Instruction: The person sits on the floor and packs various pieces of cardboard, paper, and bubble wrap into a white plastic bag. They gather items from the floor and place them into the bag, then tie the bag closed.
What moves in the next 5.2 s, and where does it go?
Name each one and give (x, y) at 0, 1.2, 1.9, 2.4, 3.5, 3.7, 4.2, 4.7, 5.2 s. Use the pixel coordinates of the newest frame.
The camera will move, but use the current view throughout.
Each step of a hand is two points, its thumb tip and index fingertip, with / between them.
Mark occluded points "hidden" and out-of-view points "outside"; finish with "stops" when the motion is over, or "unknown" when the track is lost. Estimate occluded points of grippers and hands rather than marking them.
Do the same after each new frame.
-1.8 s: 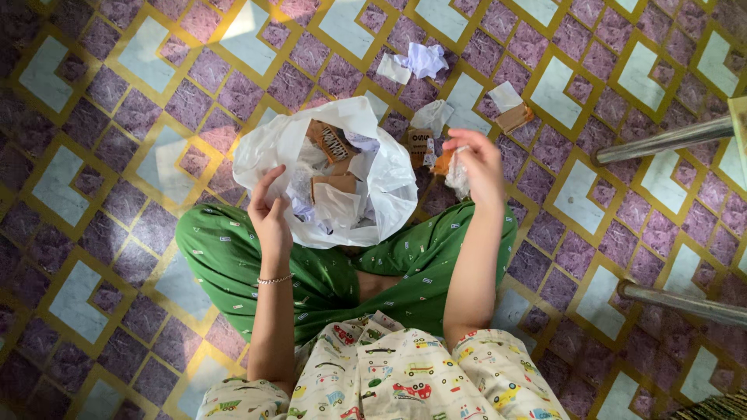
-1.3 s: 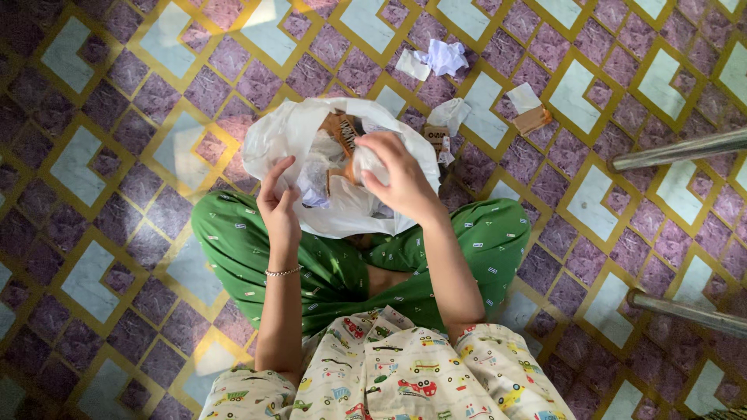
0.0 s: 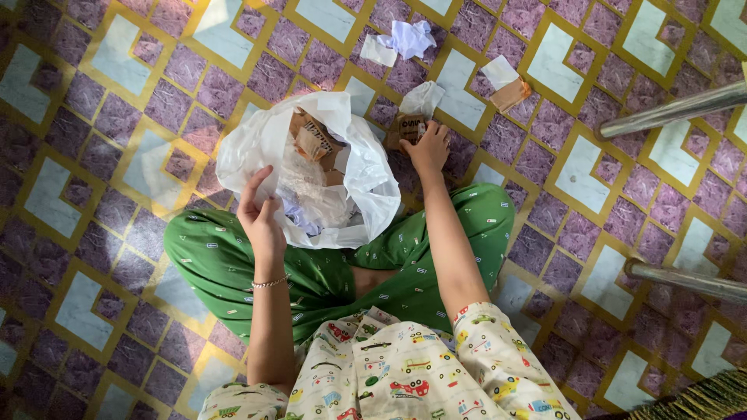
folded printed cardboard piece: (410, 128) (349, 147) (297, 201) stops
plain brown cardboard strip: hidden (409, 141) (409, 141) (405, 138) (387, 111) (335, 167) (335, 194) stops
right hand: (403, 143)/(430, 124) (357, 160)/(366, 140) (445, 116)/(445, 111) (403, 147)/(412, 119) (378, 132)/(401, 106) (335, 183)/(344, 147) (419, 129)/(426, 115) (415, 110)/(430, 84) (408, 123)/(412, 100)

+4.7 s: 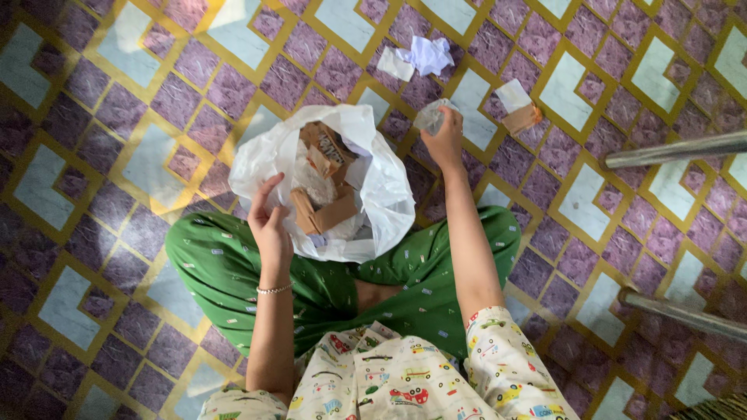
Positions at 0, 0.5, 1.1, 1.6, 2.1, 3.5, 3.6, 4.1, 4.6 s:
white plastic bag: (323, 183) (327, 185) (331, 182) (321, 182) (345, 174) (347, 159) (346, 160) (344, 158) (343, 165)
translucent white wrap scrap: (433, 115) (429, 110) (422, 106) (347, 168) (345, 161) stops
white square wrap piece: (512, 96) (512, 96) (512, 96) (512, 96) (512, 96) (492, 81) (487, 77) (395, 130) (348, 152)
left hand: (283, 208)/(279, 178) (288, 209)/(284, 178) (291, 209)/(284, 176) (293, 212)/(282, 177) (327, 186)/(331, 147) (299, 173)/(292, 127) (299, 175)/(291, 128) (302, 183)/(290, 135) (298, 188)/(287, 147)
right hand: (422, 128)/(438, 105) (415, 140)/(420, 119) (425, 117)/(435, 88) (351, 182)/(348, 155) (434, 158)/(436, 149) (464, 100)/(488, 81) (470, 95)/(483, 80) (402, 143)/(395, 135) (407, 130)/(401, 126)

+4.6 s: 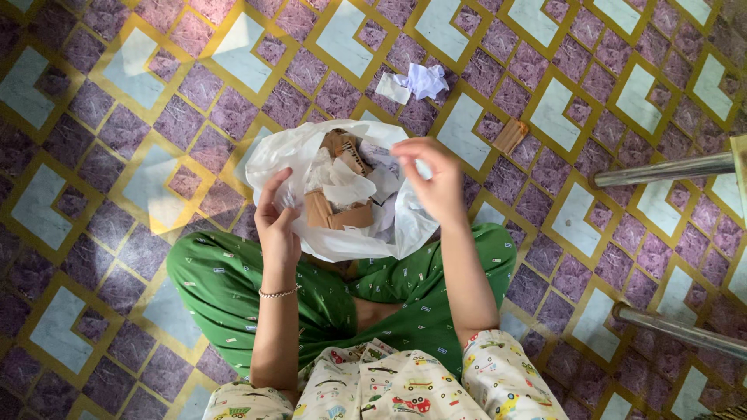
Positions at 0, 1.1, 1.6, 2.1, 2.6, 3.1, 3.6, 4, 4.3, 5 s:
white square wrap piece: (393, 87) (389, 112) (417, 110) (337, 185) (337, 203) (337, 203) (337, 203) (337, 203) (337, 203) hidden
cardboard piece with orange tape: (511, 136) (511, 136) (511, 136) (511, 136) (511, 136) (504, 132) (503, 135) (492, 126) (474, 106) (335, 200)
left hand: (297, 212)/(288, 173) (274, 197)/(264, 167) (289, 210)/(282, 179) (295, 220)/(286, 183) (309, 220)/(305, 181) (315, 210)/(309, 174) (309, 206)/(302, 171) (306, 206)/(298, 169) (296, 206)/(287, 169) (294, 205)/(287, 170)
right hand: (402, 157)/(397, 154) (398, 130)/(395, 120) (424, 129)/(425, 120) (361, 203)/(356, 196) (444, 164)/(446, 156) (488, 142)/(516, 137) (484, 140)/(515, 145) (491, 132)/(502, 135) (482, 122)/(480, 120) (434, 136)/(433, 134)

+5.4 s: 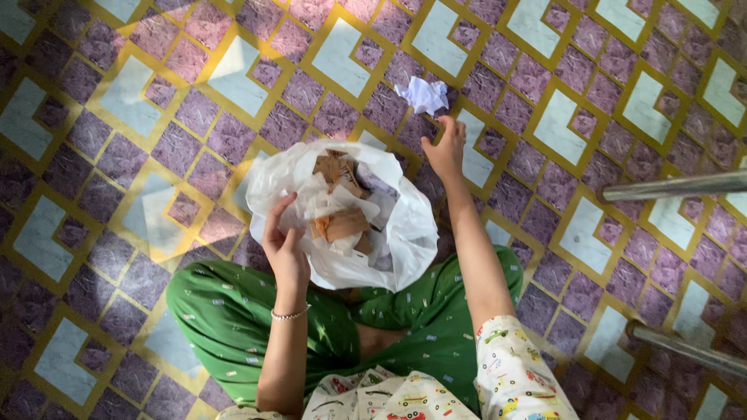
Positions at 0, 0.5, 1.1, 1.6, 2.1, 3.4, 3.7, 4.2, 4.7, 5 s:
white plastic bag: (342, 215) (342, 215) (343, 216) (340, 230) (347, 230) (331, 253) (331, 257) (331, 250) stops
crumpled lavender paper: (424, 96) (414, 98) (438, 130) (389, 196) (310, 250) hidden hidden hidden hidden hidden
left hand: (301, 231)/(292, 197) (297, 230)/(290, 197) (294, 239)/(287, 207) (299, 259)/(294, 221) (284, 246)/(280, 232) (332, 209)/(324, 176) (355, 208)/(326, 188) (337, 225)/(328, 190) (338, 226)/(335, 225) (345, 241)/(332, 226)
right hand: (423, 138)/(440, 116) (406, 117)/(417, 89) (431, 133)/(444, 120) (381, 208)/(390, 167) (397, 234)/(408, 191) (366, 212)/(362, 208) (346, 225)/(338, 221) (347, 193)/(358, 170) (355, 213)/(343, 176) (354, 215)/(343, 182)

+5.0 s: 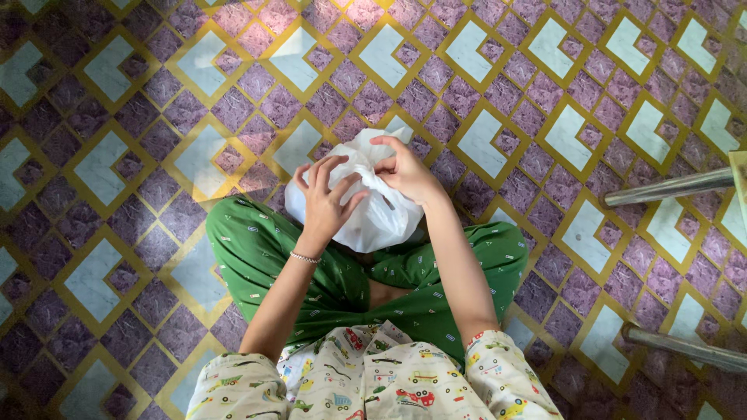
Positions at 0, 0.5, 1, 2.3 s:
left hand: (367, 194)/(357, 176) (328, 199)/(321, 197) (325, 197)/(318, 195) (331, 199)/(337, 183)
right hand: (376, 178)/(371, 143) (415, 160)/(436, 123) (425, 155)/(441, 124) (469, 175)/(425, 188)

